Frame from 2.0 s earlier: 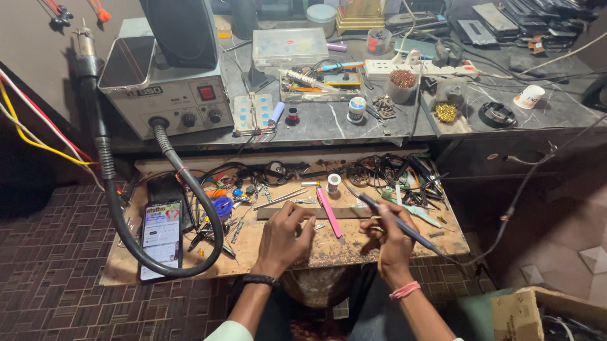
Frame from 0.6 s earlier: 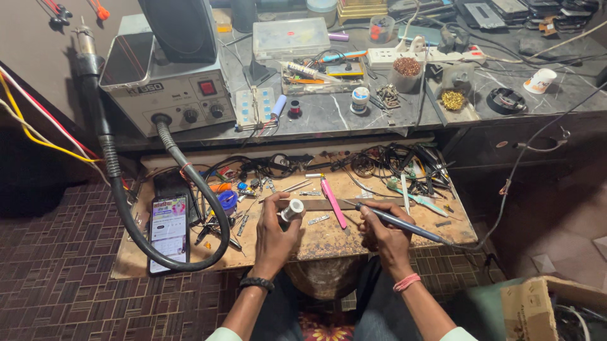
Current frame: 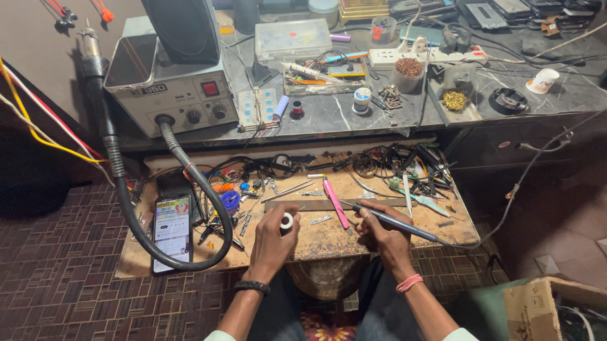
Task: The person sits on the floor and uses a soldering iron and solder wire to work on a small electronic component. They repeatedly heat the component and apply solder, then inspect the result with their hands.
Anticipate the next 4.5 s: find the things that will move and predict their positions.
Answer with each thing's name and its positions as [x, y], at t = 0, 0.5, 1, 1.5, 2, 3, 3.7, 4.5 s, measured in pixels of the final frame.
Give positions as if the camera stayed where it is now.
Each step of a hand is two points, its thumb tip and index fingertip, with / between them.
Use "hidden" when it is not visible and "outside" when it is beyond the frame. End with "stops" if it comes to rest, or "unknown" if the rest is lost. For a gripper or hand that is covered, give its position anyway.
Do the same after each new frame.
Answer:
white solder wire spool: [285, 223] [288, 228] [307, 227] [305, 229] [306, 226] [300, 227] stops
left hand: [298, 218]/[296, 209] [299, 225]/[297, 216] [320, 223]/[312, 223] [318, 223]/[319, 214] [322, 224]/[312, 225] [313, 222]/[308, 211] [316, 226]/[311, 219] [315, 225]/[309, 219]
right hand: [364, 212]/[362, 201] [362, 214]/[361, 203] [362, 213]/[360, 203] [362, 212]/[360, 202] [363, 211]/[361, 203] [361, 213]/[358, 204] [359, 213]/[360, 208] [343, 221]/[344, 221]

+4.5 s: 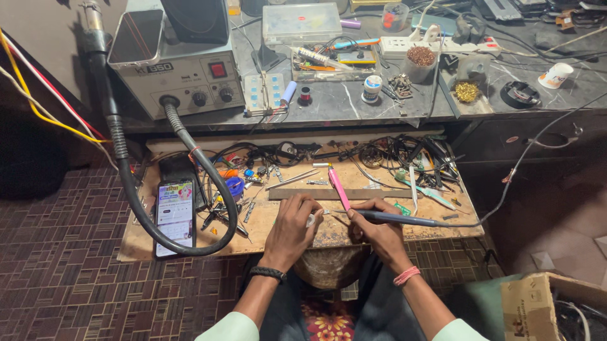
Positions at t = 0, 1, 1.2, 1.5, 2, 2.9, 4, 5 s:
right hand: [350, 213]/[351, 212] [348, 216]/[348, 210] [347, 212]/[345, 206] [352, 209]/[350, 200] [352, 208]/[351, 200] [350, 213]/[349, 207] stops

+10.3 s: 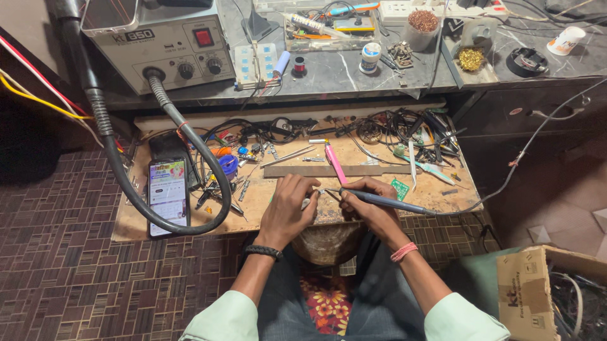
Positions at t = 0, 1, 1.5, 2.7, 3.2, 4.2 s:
blue-grey soldering iron: [381, 201] [381, 201] [380, 201] [483, 161] outside [542, 35]
left hand: [316, 195]/[316, 185] [316, 195]/[317, 186] [316, 196]/[316, 186] [315, 199]/[313, 194] [315, 205]/[313, 200] [323, 206]/[317, 201]
right hand: [344, 193]/[343, 190] [343, 193]/[343, 190] [343, 194]/[342, 190] [436, 137]/[435, 130] [548, 22]/[552, 29] [493, 42]/[504, 38]

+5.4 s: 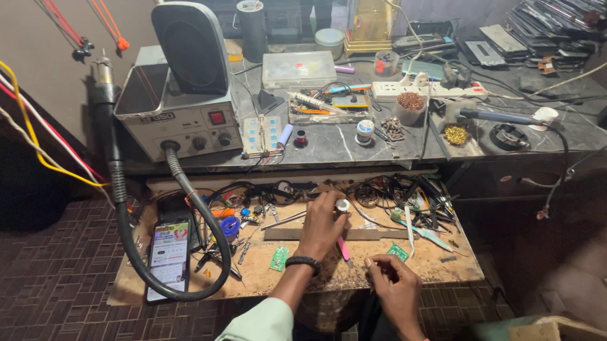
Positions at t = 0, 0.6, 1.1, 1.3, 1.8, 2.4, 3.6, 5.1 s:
left hand: [348, 215]/[342, 197] [299, 242]/[298, 235] [296, 246]/[295, 238] [297, 246]/[294, 238] [296, 246]/[294, 238] [307, 251]/[304, 251] [309, 250]/[305, 248] [308, 251]/[310, 240]
right hand: [369, 261]/[371, 260] [373, 243]/[374, 240] [366, 221]/[364, 217] [371, 222]/[366, 215] [363, 212]/[369, 209] [335, 247]/[330, 240] [326, 243]/[328, 241] [329, 241]/[327, 238]

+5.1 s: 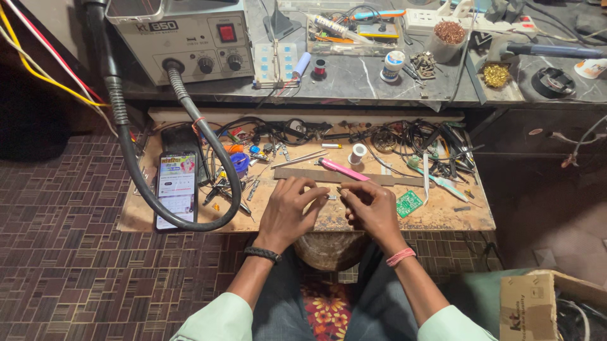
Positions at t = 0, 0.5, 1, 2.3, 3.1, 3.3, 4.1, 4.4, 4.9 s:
right hand: [344, 193]/[342, 191] [341, 201]/[342, 198] [341, 199]/[342, 199] [342, 199]/[341, 203] [339, 201]/[337, 203] [342, 197]/[341, 200] [340, 198]/[342, 199] [340, 199]/[339, 193] [340, 197]/[341, 191]

